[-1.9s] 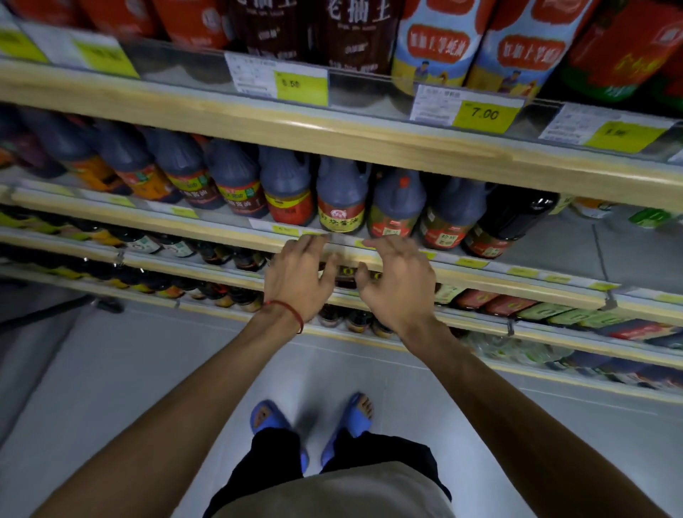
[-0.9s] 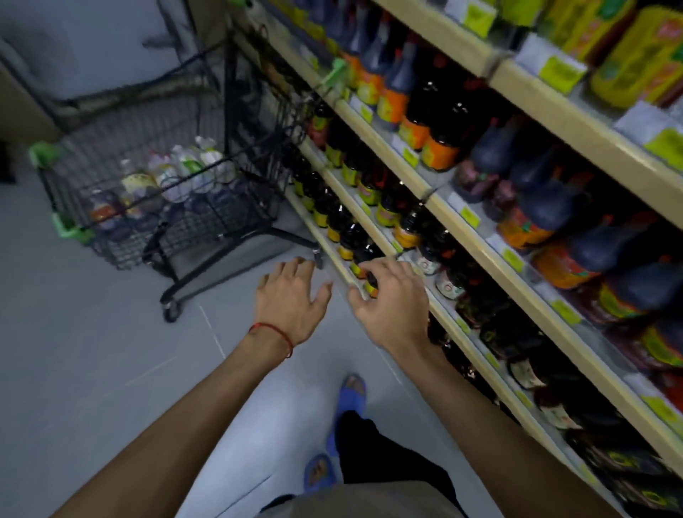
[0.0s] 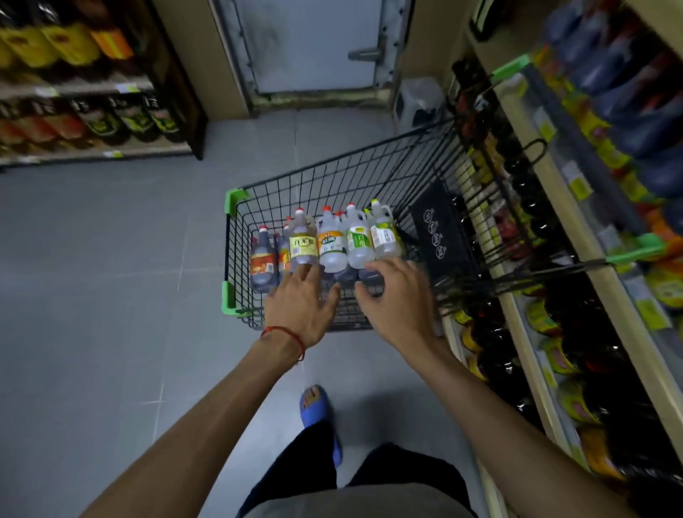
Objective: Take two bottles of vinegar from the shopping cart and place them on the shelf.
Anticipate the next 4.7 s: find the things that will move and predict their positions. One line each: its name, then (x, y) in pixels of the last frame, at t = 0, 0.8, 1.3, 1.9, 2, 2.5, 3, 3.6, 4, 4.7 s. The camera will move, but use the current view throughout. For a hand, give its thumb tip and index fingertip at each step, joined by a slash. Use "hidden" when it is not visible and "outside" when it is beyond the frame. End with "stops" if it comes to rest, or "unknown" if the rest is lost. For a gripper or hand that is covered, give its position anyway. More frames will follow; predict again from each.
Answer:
amber rice vinegar jug with pale yellow label: (303, 241) (303, 241) (303, 241) (289, 244) (287, 243) (287, 244) (291, 238) (351, 235) (425, 242) (651, 470)
clear vinegar jug with orange label: (332, 242) (332, 242) (332, 242) (330, 241) (331, 242) (330, 243) (327, 247) (415, 255) (473, 298) outside
left hand: (335, 284)/(320, 274) (317, 228)/(303, 228) (320, 244)/(294, 243) (303, 248)/(275, 247) (301, 248)/(274, 247) (298, 249)/(277, 246) (305, 239)/(283, 239) (364, 254)/(346, 228) (430, 273)/(421, 231) outside/(677, 424)
right hand: (362, 285)/(369, 271) (344, 221)/(348, 216) (329, 237)/(335, 237) (317, 254)/(344, 243) (315, 255)/(345, 244) (304, 253)/(337, 248) (302, 257)/(323, 255) (377, 277)/(406, 261) (412, 308)/(468, 306) outside

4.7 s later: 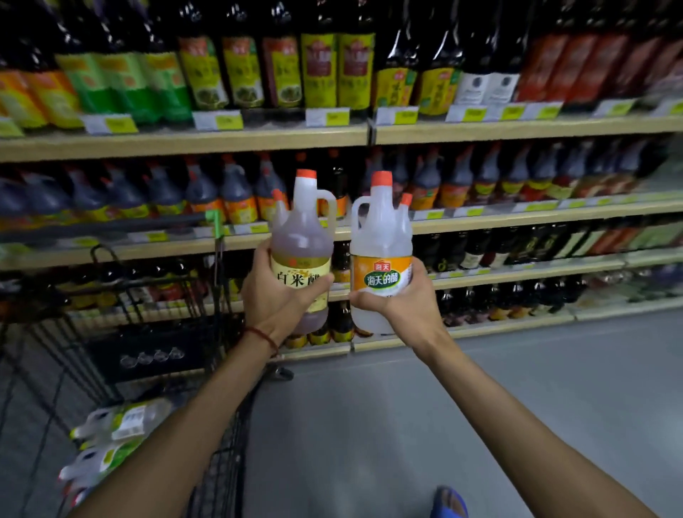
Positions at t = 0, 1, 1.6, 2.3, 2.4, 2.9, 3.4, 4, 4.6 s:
amber rice vinegar jug with pale yellow label: (302, 256) (620, 202) outside outside outside outside outside (673, 163) (664, 166)
clear vinegar jug with orange label: (381, 257) (680, 216) outside outside outside outside outside outside outside
left hand: (332, 275)/(286, 241) (659, 218)/(602, 190) outside/(681, 162) outside outside outside outside outside/(666, 155) (682, 179)/(655, 164)
right hand: (350, 298)/(386, 264) (652, 241)/(676, 220) outside outside outside outside outside outside outside

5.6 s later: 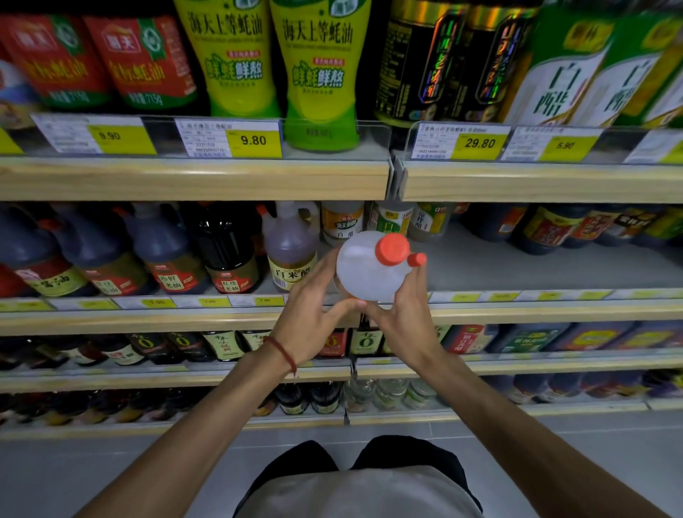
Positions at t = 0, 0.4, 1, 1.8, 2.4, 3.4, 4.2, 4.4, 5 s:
clear vinegar jug with orange label: (374, 267) (368, 255) (362, 250) (348, 243) (348, 243) hidden hidden hidden hidden
left hand: (367, 296)/(354, 245) (354, 280)/(340, 237) (357, 279)/(342, 237) (335, 276)/(323, 262) (122, 402)/(110, 378) outside unknown
right hand: (354, 294)/(390, 247) (368, 281)/(379, 245) (372, 284)/(377, 251) (377, 295)/(366, 275) (175, 366)/(179, 339) outside outside outside outside

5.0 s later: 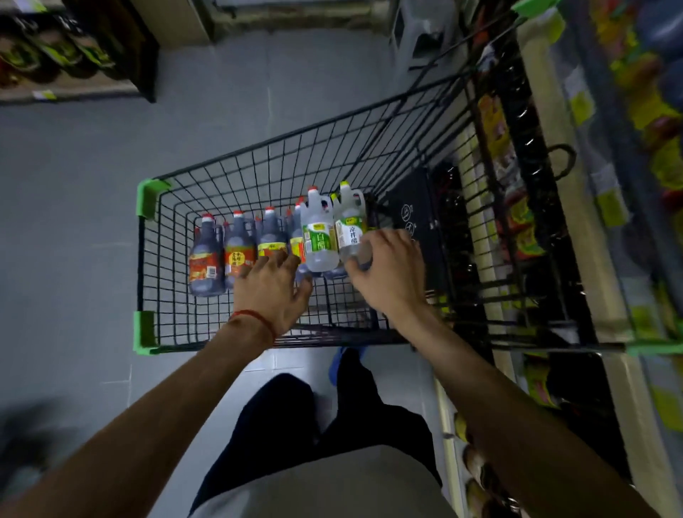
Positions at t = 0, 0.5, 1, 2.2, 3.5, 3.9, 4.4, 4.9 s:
clear vinegar jug with green label and red cap: (318, 233) (318, 233) (317, 229) (318, 223) outside outside hidden hidden
pale vinegar jug with yellow cap: (351, 225) (351, 225) (351, 224) (385, 236) outside outside outside hidden
left hand: (308, 275)/(296, 265) (329, 250)/(302, 239) (340, 241)/(307, 239) (331, 245)/(304, 230) outside outside unknown
right hand: (352, 257)/(365, 244) (348, 246)/(363, 234) (341, 245)/(368, 235) (349, 255)/(395, 241) outside outside outside unknown

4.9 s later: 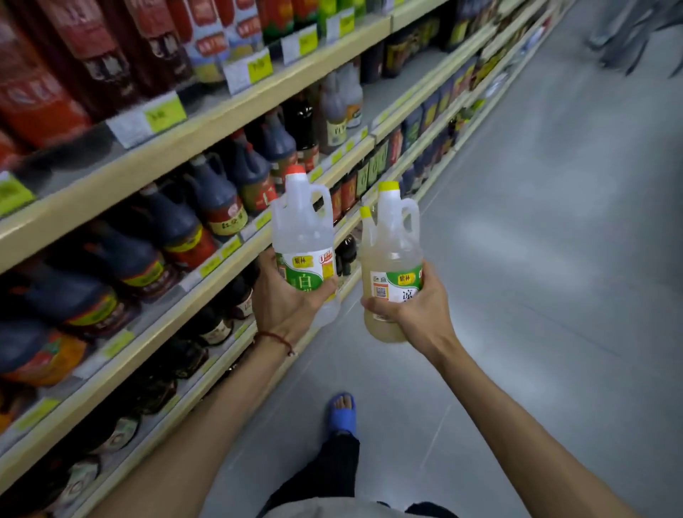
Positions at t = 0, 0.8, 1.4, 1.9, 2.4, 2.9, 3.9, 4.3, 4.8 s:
clear vinegar jug with green label and red cap: (304, 250) (423, 114) (420, 91) (413, 83) (421, 72) (406, 70) (370, 79) (378, 76) (378, 76)
pale vinegar jug with yellow cap: (392, 266) (475, 114) (462, 76) (444, 67) (440, 61) (431, 63) (430, 65) (430, 66) (428, 59)
left hand: (339, 276)/(287, 253) (440, 135)/(405, 123) (431, 110)/(407, 102) (426, 98)/(394, 94) (426, 92)/(402, 77) (412, 76)/(385, 68) (381, 93)/(357, 84) (419, 93)/(402, 92) (433, 74)/(410, 70)
right hand: (364, 305)/(396, 268) (450, 153)/(466, 131) (452, 113)/(452, 92) (439, 102)/(433, 83) (436, 96)/(427, 74) (424, 95)/(421, 68) (422, 96)/(419, 71) (421, 97)/(417, 74) (420, 88)/(413, 63)

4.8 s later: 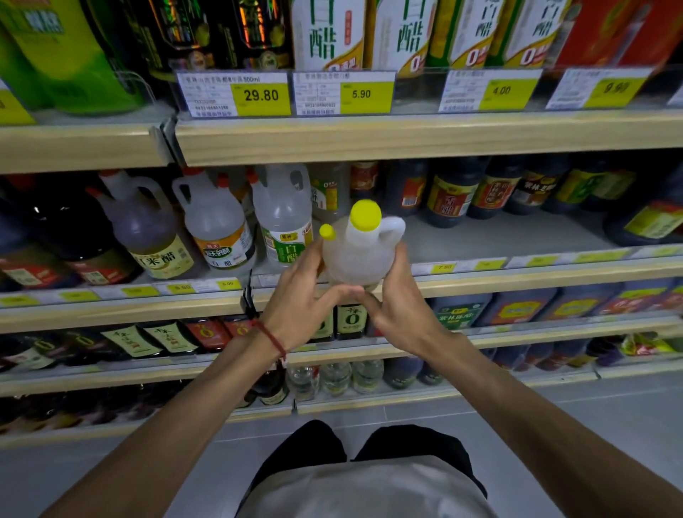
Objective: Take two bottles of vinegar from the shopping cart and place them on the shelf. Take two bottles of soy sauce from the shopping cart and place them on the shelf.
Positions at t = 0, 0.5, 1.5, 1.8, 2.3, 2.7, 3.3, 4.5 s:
pale vinegar jug with yellow cap: (360, 248) (360, 232) (354, 209) (354, 213) (349, 213) (346, 210) (339, 212) hidden
left hand: (365, 282)/(342, 241) (355, 257)/(333, 211) (356, 227)/(340, 208) (351, 232)/(340, 210) (345, 248)/(334, 229) (330, 262)/(326, 227) (291, 299)/(289, 269) outside
right hand: (348, 284)/(375, 232) (361, 257)/(381, 221) (354, 246)/(372, 208) (363, 262)/(373, 209) (379, 277)/(365, 219) (348, 284)/(358, 215) (346, 296)/(325, 273) outside

